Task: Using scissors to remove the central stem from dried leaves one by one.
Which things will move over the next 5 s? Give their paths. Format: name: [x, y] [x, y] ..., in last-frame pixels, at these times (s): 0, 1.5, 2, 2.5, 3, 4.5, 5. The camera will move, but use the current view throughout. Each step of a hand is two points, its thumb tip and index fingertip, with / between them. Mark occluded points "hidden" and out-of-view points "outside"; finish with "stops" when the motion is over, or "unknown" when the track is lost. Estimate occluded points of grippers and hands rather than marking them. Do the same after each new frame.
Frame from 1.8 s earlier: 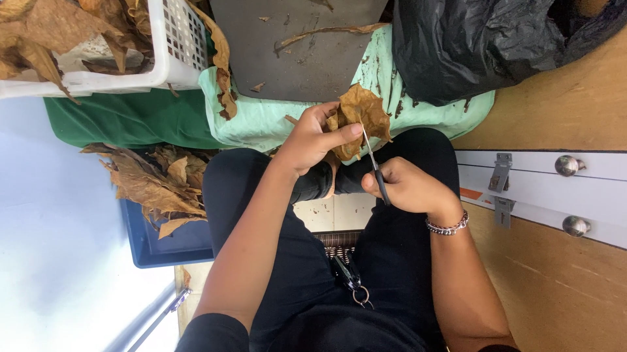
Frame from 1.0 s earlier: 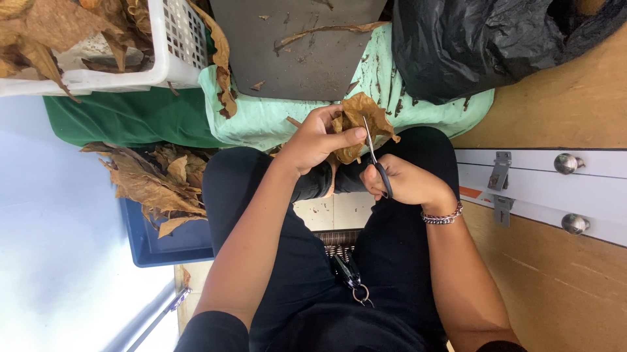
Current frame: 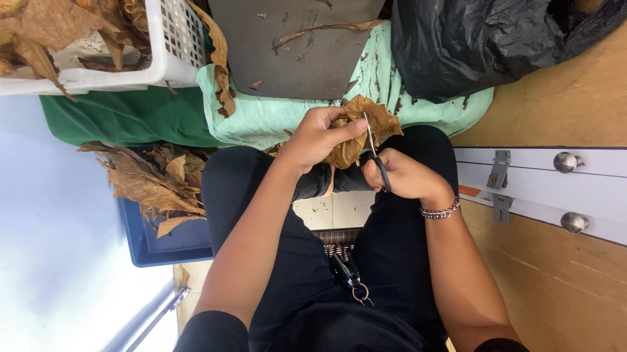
black-handled scissors: [375, 155] [373, 154] [374, 156] [374, 154] [374, 149] [374, 139] [369, 136]
left hand: [367, 123]/[366, 122] [362, 108]/[363, 119] [362, 109]/[357, 118] [360, 107]/[356, 120] [365, 114]/[360, 127] [366, 119]/[356, 135] [351, 102]/[353, 117]
right hand: [357, 161]/[388, 187] [354, 162]/[379, 190] [359, 165]/[380, 192] [359, 159]/[378, 187] [361, 150]/[373, 183] [358, 145]/[383, 175] [352, 144]/[376, 172]

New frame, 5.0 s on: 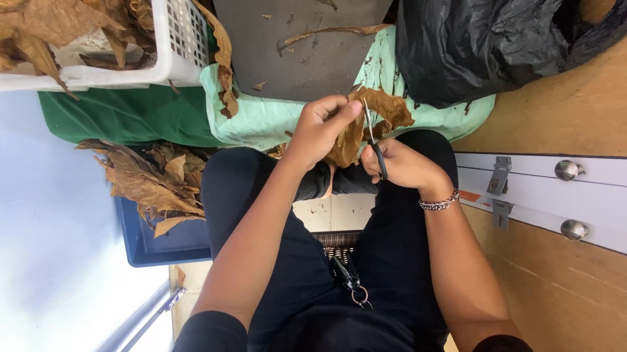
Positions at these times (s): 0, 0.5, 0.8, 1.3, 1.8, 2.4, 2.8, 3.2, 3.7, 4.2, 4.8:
black-handled scissors: [372, 139] [371, 135] [374, 126] [370, 132] [370, 122] [423, 117] [404, 92] [421, 82] [330, 73] [158, 145] [375, 135]
dried brown leaf with stem: [351, 132] [348, 131] [343, 127] [337, 122] [343, 123] [338, 121] [336, 133] [329, 129] [275, 104] [317, 107] [324, 97]
strip of dried brown leaf: [393, 110] [392, 107] [392, 101] [373, 97] [370, 97] [360, 116] [366, 108] [391, 145] [237, 165] [146, 166] [146, 166]
left hand: [355, 106]/[357, 120] [357, 109]/[355, 121] [350, 100]/[350, 113] [344, 93]/[340, 109] [349, 99]/[342, 117] [348, 97]/[341, 116] [354, 106]/[348, 124] [345, 95]/[342, 111] [325, 83]/[333, 90] [316, 79]/[319, 87] [315, 77]/[319, 85]
right hand: [355, 147]/[378, 176] [353, 141]/[383, 171] [357, 131]/[385, 161] [354, 147]/[384, 173] [354, 132]/[382, 161] [381, 155]/[374, 155] [353, 110]/[351, 94] [373, 105]/[382, 100] [229, 60]/[239, 61] [101, 164]/[111, 127] [331, 131]/[345, 123]

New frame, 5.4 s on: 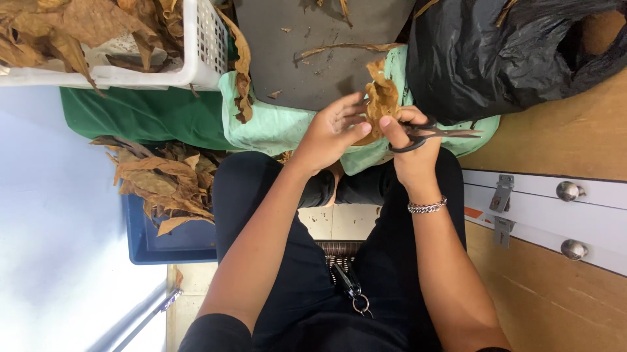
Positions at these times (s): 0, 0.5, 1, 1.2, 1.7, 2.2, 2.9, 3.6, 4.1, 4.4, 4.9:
black-handled scissors: [427, 132] [437, 129] [395, 138] [392, 137] [409, 133] [417, 134] [365, 162] [361, 152] [362, 152] stops
dried brown leaf with stem: [380, 101] [375, 93] [346, 86] [344, 86] [359, 80] [352, 80] [352, 70] [338, 66] stops
left hand: [373, 129]/[359, 95] [374, 126]/[372, 125] [358, 103]/[353, 101] [353, 99]/[348, 98] [373, 125]/[371, 122] [371, 119]/[368, 116] [365, 113]/[363, 111] [352, 102]/[352, 104] [350, 103]/[350, 105] [354, 102]/[352, 102] [356, 107]/[353, 104]
right hand: [380, 115]/[393, 124] [396, 115]/[391, 112] [344, 141]/[343, 140] [345, 143]/[345, 147] [356, 137]/[363, 144] [363, 132]/[367, 136] [340, 189]/[352, 188] [341, 164]/[353, 178] [344, 166]/[355, 180] [349, 165]/[357, 179] [347, 160]/[359, 181]

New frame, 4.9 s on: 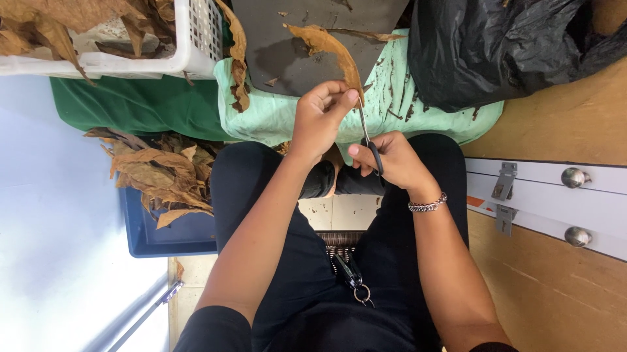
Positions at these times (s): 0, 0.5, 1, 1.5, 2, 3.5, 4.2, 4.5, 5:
dried brown leaf with stem: [340, 53] [341, 52] [344, 57] [348, 60] [349, 62] [349, 70] [350, 78] [349, 84] [347, 86]
left hand: [357, 93]/[353, 90] [358, 91]/[357, 91] [362, 93]/[360, 93] [365, 101]/[362, 101] [366, 102]/[365, 104] [359, 103]/[359, 111] [366, 106]/[361, 113] [356, 94]/[357, 104] [355, 100]/[355, 111]
right hand: [348, 148]/[360, 169] [351, 150]/[364, 172] [355, 148]/[366, 173] [357, 143]/[366, 170] [359, 139]/[366, 169] [358, 141]/[367, 169] [360, 139]/[369, 167] [359, 142]/[370, 169] [361, 144]/[368, 174]

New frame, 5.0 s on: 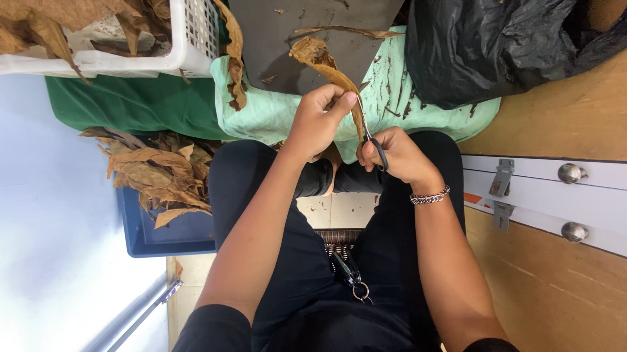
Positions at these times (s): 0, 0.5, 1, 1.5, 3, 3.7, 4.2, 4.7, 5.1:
dried brown leaf with stem: [344, 82] [345, 85] [349, 90] [352, 88] [356, 91] [353, 87] [356, 93] [359, 96] [361, 98]
left hand: [352, 97]/[352, 108] [355, 103]/[353, 114] [362, 105]/[360, 118] [360, 100]/[358, 115] [361, 100]/[353, 121] [360, 93]/[353, 112] [362, 102]/[352, 122] [362, 106]/[355, 126] [367, 109]/[356, 129]
right hand: [358, 141]/[366, 171] [359, 140]/[368, 166] [363, 140]/[373, 164] [364, 139]/[369, 165] [363, 140]/[368, 164] [364, 144]/[369, 165] [364, 146]/[376, 164] stops

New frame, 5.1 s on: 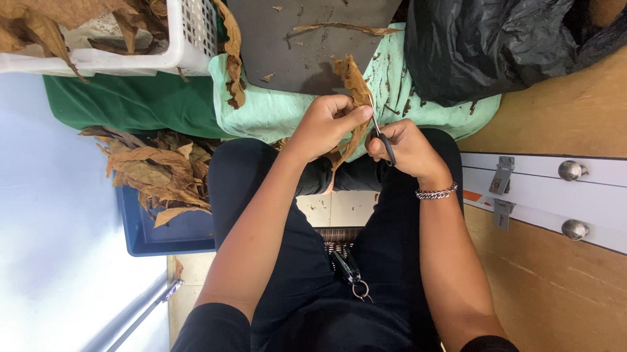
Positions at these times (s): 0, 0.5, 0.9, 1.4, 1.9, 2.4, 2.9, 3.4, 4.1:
dried brown leaf with stem: [361, 97] [364, 99] [366, 99] [365, 99] [361, 99] [363, 101] [366, 96] [354, 85] [357, 85]
left hand: [367, 108]/[356, 128] [369, 108]/[356, 131] [373, 108]/[359, 133] [371, 105]/[356, 129] [369, 105]/[353, 128] [369, 111]/[351, 131] [363, 93]/[365, 117] [369, 92]/[368, 93] [369, 100]/[368, 108]
right hand: [365, 141]/[377, 162] [363, 149]/[373, 159] [360, 155]/[375, 157] [357, 156]/[374, 160] [358, 157]/[375, 163] [363, 146]/[379, 163] [370, 143]/[379, 162] [363, 142]/[370, 162] [365, 141]/[371, 161]

